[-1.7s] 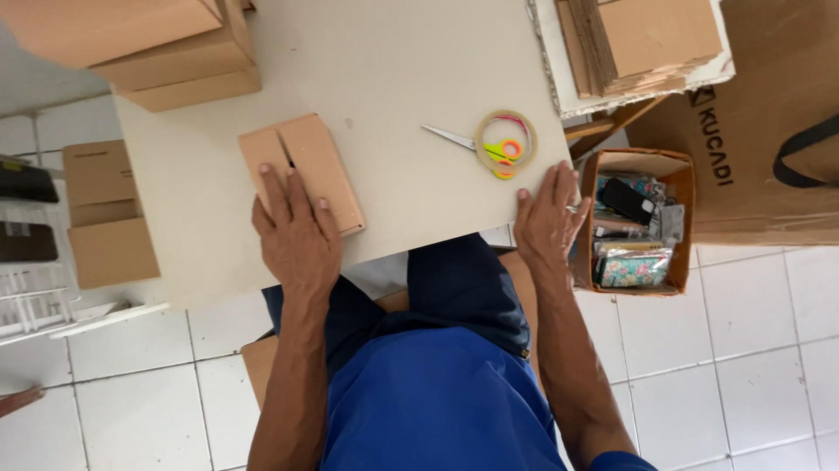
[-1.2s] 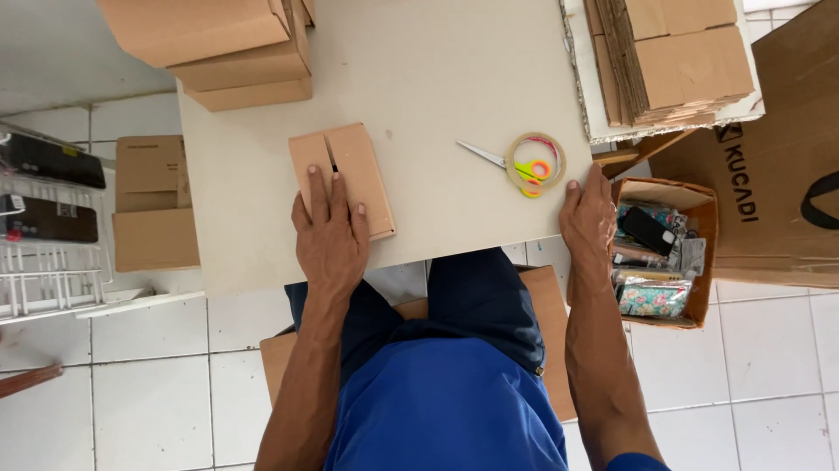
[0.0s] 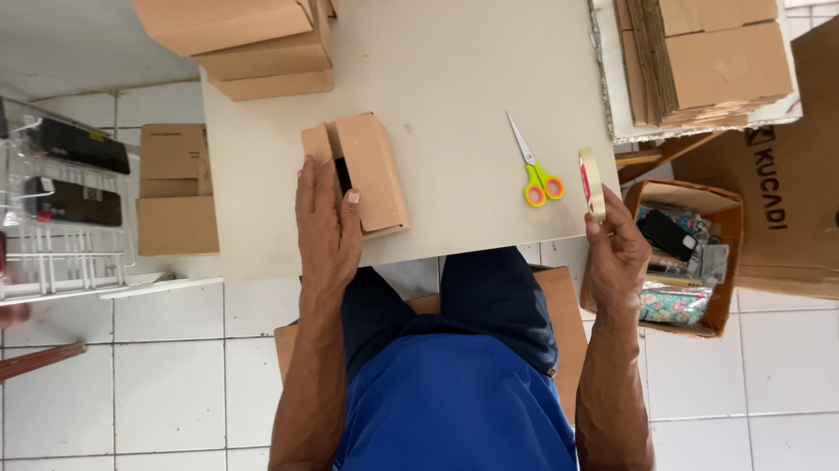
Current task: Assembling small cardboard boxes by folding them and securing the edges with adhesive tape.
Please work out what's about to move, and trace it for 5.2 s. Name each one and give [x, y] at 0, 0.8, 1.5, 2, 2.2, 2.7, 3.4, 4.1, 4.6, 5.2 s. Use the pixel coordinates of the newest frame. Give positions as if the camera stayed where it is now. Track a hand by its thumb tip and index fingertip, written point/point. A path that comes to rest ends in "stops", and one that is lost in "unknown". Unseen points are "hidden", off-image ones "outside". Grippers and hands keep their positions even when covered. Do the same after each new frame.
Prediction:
roll of clear adhesive tape: [591, 184] [509, 226] [518, 272] [467, 266] [457, 272] [459, 278] [452, 268] [455, 290] [454, 292] [460, 281]
left hand: [353, 192]/[330, 161] [435, 241]/[427, 201] [477, 311]/[492, 221] [488, 295]/[469, 218] [484, 289]/[464, 222] [484, 297]/[465, 230] [475, 301]/[461, 230] [474, 325]/[476, 257] [475, 320]/[475, 256] [483, 314]/[459, 233]
right hand: [590, 219]/[593, 204] [525, 271]/[520, 254] [537, 283]/[515, 273] [489, 269]/[475, 251] [499, 247]/[496, 224] [463, 233]/[460, 231] [465, 223]/[464, 225] [480, 252]/[481, 234] [468, 247]/[471, 241] [505, 237]/[495, 238]

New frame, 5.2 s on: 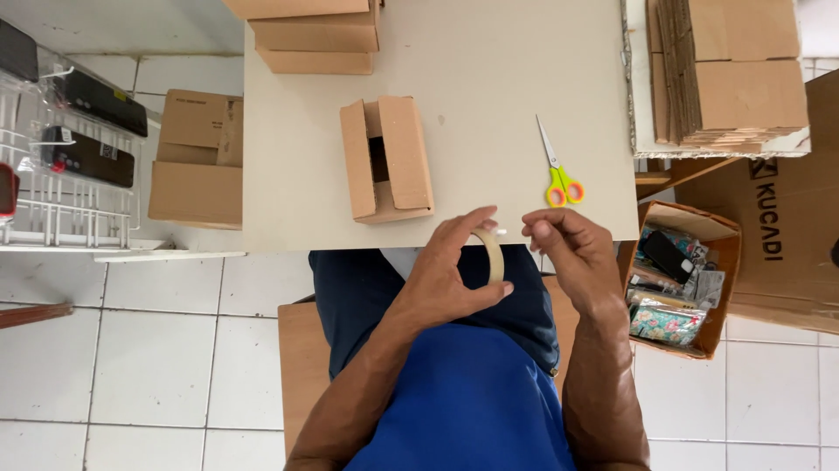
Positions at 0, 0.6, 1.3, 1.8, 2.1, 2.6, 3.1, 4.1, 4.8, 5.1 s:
roll of clear adhesive tape: [485, 263] [477, 244] [494, 252] [490, 257] [498, 264] [477, 263] [477, 281] [467, 274] [442, 270] [441, 268]
yellow and orange scissors: [556, 169] [556, 169] [556, 169] [556, 169] [556, 169] [556, 169] [556, 169] [557, 168] [552, 185] [562, 235]
left hand: [510, 293]/[494, 213] [512, 265]/[477, 202] [498, 270]/[495, 221] [512, 294]/[498, 209] [519, 314]/[509, 215] [503, 294]/[498, 232] [497, 297]/[503, 229] [488, 289]/[489, 220] [468, 284]/[466, 210] [464, 277]/[466, 213]
right hand: [536, 223]/[524, 224] [488, 285]/[498, 246] [517, 231]/[510, 213] [498, 228]/[494, 230] [500, 229]/[497, 231] [503, 221]/[502, 223] [498, 221]/[497, 225] [567, 183]/[573, 173] [573, 208]/[555, 184] [585, 274]/[551, 234]

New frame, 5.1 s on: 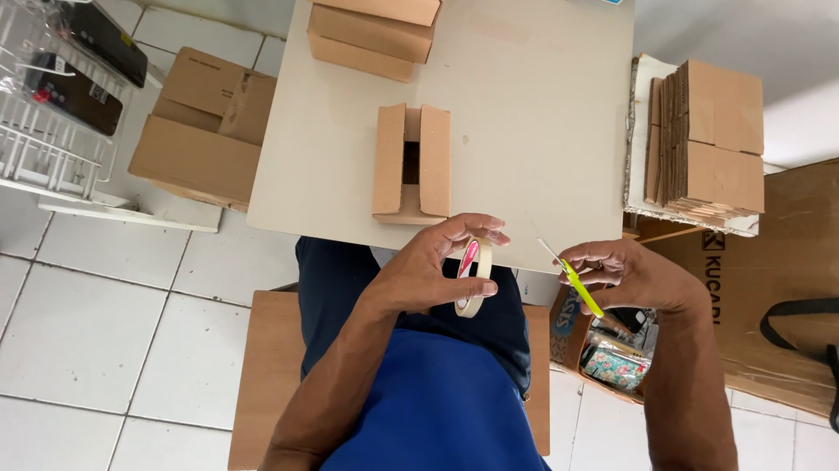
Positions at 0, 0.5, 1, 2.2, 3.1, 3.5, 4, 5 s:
roll of clear adhesive tape: [473, 276] [475, 281] [473, 286] [472, 286] [473, 293] [478, 287] [501, 251] [541, 183]
yellow and orange scissors: [566, 268] [559, 269] [555, 270] [548, 203] stops
left hand: [495, 287]/[505, 230] [497, 294]/[507, 234] [497, 297]/[508, 242] [504, 302]/[513, 236] [507, 311]/[520, 251] [512, 305]/[522, 234] [539, 267]/[525, 194] [439, 200]/[420, 177]
right hand: [582, 306]/[556, 266] [588, 292]/[557, 268] [588, 289]/[556, 269] [561, 227]/[556, 221] [513, 250]/[517, 247] [550, 256]/[557, 254] [515, 287]/[562, 270] [501, 179]/[495, 176]

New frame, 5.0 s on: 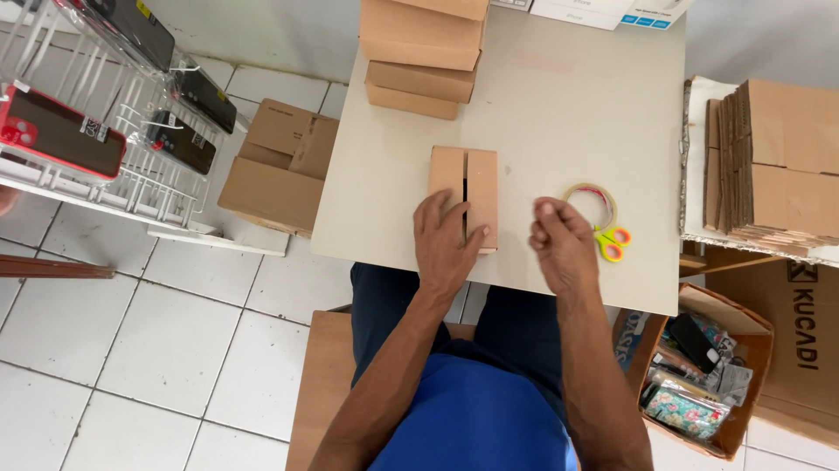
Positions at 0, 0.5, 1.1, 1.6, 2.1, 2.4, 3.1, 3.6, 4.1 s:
small brown cardboard box: [464, 199] [468, 197] [499, 204] [500, 204] [500, 203] [501, 203] [505, 202] stops
left hand: [484, 226]/[465, 205] [457, 214]/[458, 197] [490, 211]/[485, 187] [516, 229]/[499, 199] [489, 213]/[497, 193] [484, 207]/[470, 181] [488, 225]/[467, 190] [488, 224]/[480, 192] [493, 222]/[492, 194]
right hand: [545, 205]/[538, 203] [492, 214]/[510, 189] [514, 224]/[537, 202] [533, 211]/[533, 203] [527, 205]/[535, 186] [520, 215]/[542, 193] [525, 239]/[558, 209] [521, 232]/[559, 209] [539, 227]/[561, 210]

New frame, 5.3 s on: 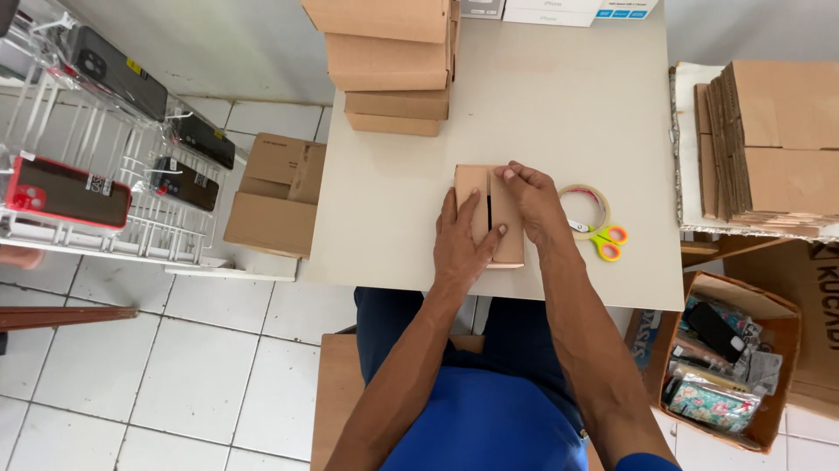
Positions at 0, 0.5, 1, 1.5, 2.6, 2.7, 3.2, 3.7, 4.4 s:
left hand: [503, 228]/[476, 194] [505, 229]/[477, 195] [513, 228]/[475, 192] [517, 230]/[476, 187] [506, 239]/[479, 179] [505, 239]/[479, 179] [514, 236]/[479, 183] [513, 235]/[472, 174] [509, 230]/[448, 177]
right hand: [506, 173]/[497, 173] [493, 173]/[494, 176] [487, 176]/[485, 180] [490, 177]/[486, 179] [488, 177]/[491, 178] [488, 179]/[491, 179] [500, 172]/[503, 161] [524, 157]/[507, 159] [494, 227]/[513, 201]

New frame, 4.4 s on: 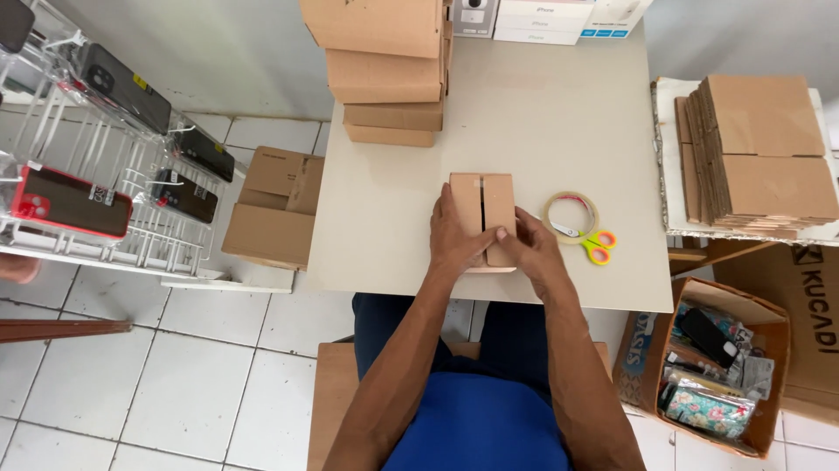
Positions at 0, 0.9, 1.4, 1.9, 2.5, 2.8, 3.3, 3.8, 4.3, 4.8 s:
small brown cardboard box: [482, 221] [489, 229] [495, 232] [497, 231] [464, 239] [463, 243] [465, 236] [462, 240] [502, 141] outside
left hand: [504, 231]/[445, 182] [500, 244]/[461, 191] [501, 252]/[473, 204] [514, 258]/[465, 190] [449, 261]/[473, 224] [446, 264]/[477, 226] [444, 247]/[467, 224] [439, 252]/[471, 220] [397, 215]/[421, 180] [428, 216]/[419, 204]
right hand: [490, 228]/[507, 205] [494, 264]/[531, 214] [491, 267]/[536, 207] [497, 267]/[551, 213] [465, 309]/[489, 263] [475, 304]/[518, 249] [458, 308]/[516, 240] [454, 307]/[513, 241] [490, 226]/[568, 140] outside

